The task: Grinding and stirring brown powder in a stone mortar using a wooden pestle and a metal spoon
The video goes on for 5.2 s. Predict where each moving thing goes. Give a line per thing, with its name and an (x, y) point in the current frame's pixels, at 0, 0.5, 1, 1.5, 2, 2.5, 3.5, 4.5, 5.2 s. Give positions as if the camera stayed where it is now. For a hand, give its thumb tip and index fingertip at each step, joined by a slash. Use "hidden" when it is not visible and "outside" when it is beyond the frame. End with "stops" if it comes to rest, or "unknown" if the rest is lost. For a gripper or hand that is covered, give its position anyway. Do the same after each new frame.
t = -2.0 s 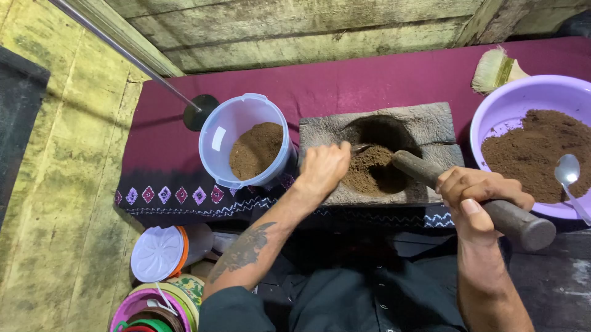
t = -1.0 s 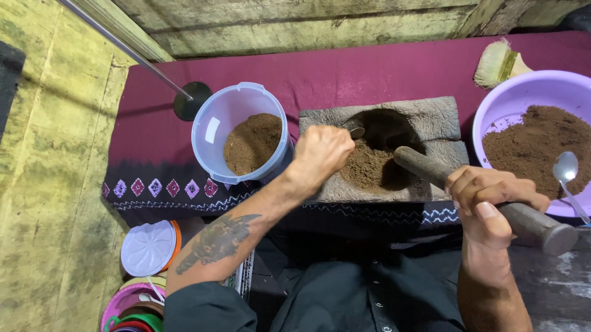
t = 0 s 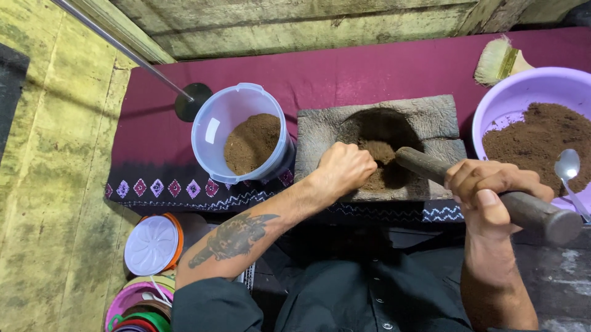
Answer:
long dark pestle: (475, 188) (477, 186) (469, 187) (461, 169) (462, 182) (417, 186) (469, 166) (464, 170) (465, 170)
small metal spoon: (377, 161) (352, 155) (366, 150) (350, 142) (351, 143) (349, 143) (349, 142) (339, 145) (354, 172)
left hand: (364, 162)/(356, 175) (336, 156)/(335, 160) (355, 150)/(350, 160) (340, 145)/(332, 151) (339, 146)/(332, 152) (338, 147)/(332, 151) (337, 146)/(330, 151) (326, 155)/(326, 164) (332, 183)/(332, 189)
right hand: (476, 194)/(480, 204) (487, 190)/(482, 196) (500, 215)/(487, 210) (460, 175)/(472, 165) (496, 192)/(494, 207) (421, 195)/(427, 204) (543, 167)/(525, 179) (527, 180)/(509, 188) (522, 179)/(505, 187)

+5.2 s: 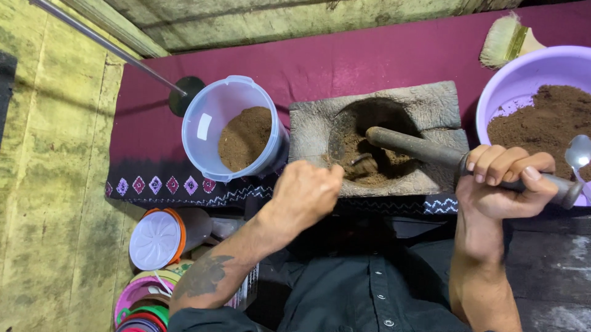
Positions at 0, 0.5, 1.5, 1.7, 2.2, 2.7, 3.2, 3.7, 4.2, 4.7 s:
long dark pestle: (466, 163) (466, 161) (458, 163) (474, 167) (429, 170) (449, 186) (429, 187) (424, 178) (467, 164) (467, 165)
small metal spoon: (349, 167) (350, 158) (351, 142) (349, 145) (343, 135) (343, 137) (342, 138) (344, 138) (342, 135) (334, 143)
left hand: (327, 178)/(327, 185) (343, 165)/(337, 174) (337, 147)/(335, 154) (342, 148)/(334, 152) (332, 140)/(327, 152) (333, 139)/(326, 150) (333, 140)/(327, 152) (334, 141)/(328, 151) (332, 136)/(324, 146) (322, 144)/(318, 151)
right hand: (527, 173)/(509, 181) (527, 171)/(510, 179) (514, 171)/(502, 180) (536, 169)/(527, 182) (441, 174)/(447, 183) (487, 211)/(491, 216) (450, 201)/(445, 208) (453, 186)/(452, 195) (542, 165)/(521, 178) (542, 166)/(521, 178)

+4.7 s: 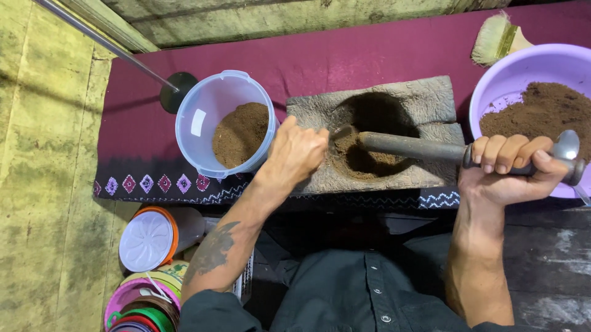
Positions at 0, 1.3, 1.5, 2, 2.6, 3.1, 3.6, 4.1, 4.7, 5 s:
long dark pestle: (464, 156) (463, 155) (463, 156) (463, 160) (472, 161) (442, 180) (421, 182) (408, 180) (488, 193) (489, 192)
small metal spoon: (332, 136) (330, 145) (330, 146) (347, 160) (340, 142) (342, 141) (342, 139) (340, 135) (361, 154) (336, 134)
left hand: (321, 137)/(315, 145) (347, 161)/(339, 172) (309, 155)/(311, 157) (336, 160)/(326, 167) (333, 145)/(322, 147) (334, 145)/(327, 147) (333, 143)/(324, 146) (331, 139)/(322, 146) (345, 157)/(343, 157) (323, 141)/(323, 145)
right hand: (538, 155)/(517, 168) (538, 156)/(516, 168) (535, 158)/(515, 170) (533, 164)/(513, 175) (469, 150)/(471, 156) (444, 176)/(453, 202) (420, 177)/(448, 194) (445, 203)/(428, 198) (548, 226)/(536, 228) (547, 226)/(536, 227)

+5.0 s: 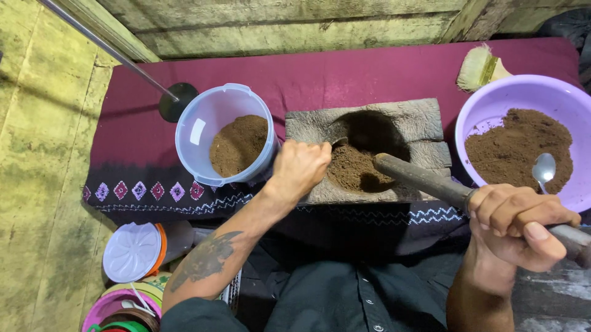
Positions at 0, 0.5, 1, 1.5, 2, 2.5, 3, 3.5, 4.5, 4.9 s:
long dark pestle: (475, 202) (453, 171) (452, 170) (454, 170) (454, 169) (462, 176) (453, 183) (418, 183) (485, 188) (477, 187)
small metal spoon: (332, 146) (330, 153) (354, 176) (339, 168) (325, 161) (337, 144) (337, 143) (339, 143) (338, 145) (329, 143)
left hand: (321, 152)/(320, 155) (312, 158)/(315, 156) (338, 182)/(337, 185) (331, 163)/(327, 169) (315, 162)/(307, 164) (331, 146)/(321, 150) (329, 146)/(322, 151) (330, 145)/(323, 152) (329, 149)/(320, 152) (323, 142)/(316, 152)
right hand: (526, 233)/(517, 234) (519, 184)/(499, 191) (520, 181)/(501, 189) (521, 179)/(503, 189) (521, 176)/(504, 186) (483, 187)/(482, 193) (475, 190)/(474, 205) (423, 189)/(432, 199) (578, 216)/(556, 220) (563, 207)/(541, 216)

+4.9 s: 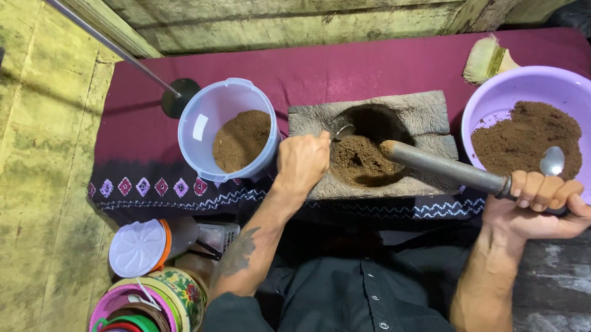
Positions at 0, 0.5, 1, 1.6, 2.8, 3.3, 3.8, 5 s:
long dark pestle: (485, 181) (484, 181) (484, 180) (485, 180) (477, 169) (465, 174) (424, 180) (458, 197)
small metal spoon: (333, 137) (352, 163) (353, 156) hidden (344, 134) (344, 135) (345, 136) (336, 138)
left hand: (327, 137)/(320, 147) (338, 165)/(330, 169) (336, 148)/(332, 160) (335, 154)/(340, 165) (337, 134)/(326, 145) (336, 135)/(325, 143) (337, 137)/(326, 142) (326, 140)/(319, 150)
right hand: (574, 200)/(551, 210) (573, 201)/(551, 210) (574, 198)/(552, 209) (573, 198)/(551, 209) (498, 181)/(495, 194) (514, 192)/(486, 199) (423, 181)/(427, 190) (471, 217)/(476, 229)

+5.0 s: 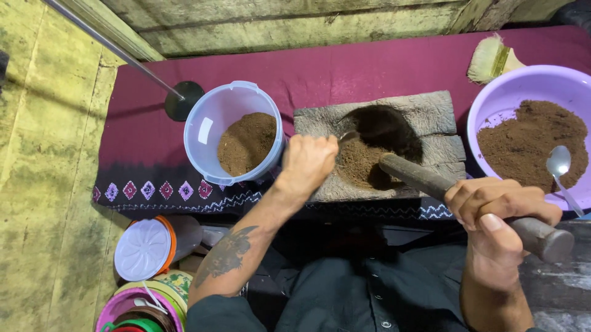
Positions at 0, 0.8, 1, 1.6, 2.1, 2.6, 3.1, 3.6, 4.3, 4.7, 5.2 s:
long dark pestle: (466, 199) (481, 198) (487, 195) (480, 194) (434, 174) (414, 182) (450, 195) (410, 190) (486, 205) (486, 210) (484, 202)
small metal spoon: (340, 140) hidden hidden (356, 158) (347, 141) (349, 141) (349, 141) (349, 139) (350, 137) (358, 153) (367, 174)
left hand: (331, 142)/(323, 152) (352, 163)/(349, 174) (352, 149)/(346, 164) (351, 154)/(339, 161) (340, 141)/(329, 146) (341, 141)/(330, 148) (340, 140)/(330, 148) (340, 142)/(331, 148) (337, 142)/(330, 152) (335, 157)/(334, 165) (357, 169)/(346, 180)
right hand: (481, 220)/(485, 232) (496, 214)/(495, 224) (514, 216)/(507, 228) (505, 223)/(508, 230) (444, 178)/(448, 191) (413, 186)/(425, 210) (468, 214)/(472, 221) (412, 207)/(417, 220) (512, 237)/(509, 244) (505, 236)/(510, 248) (514, 230)/(504, 237)

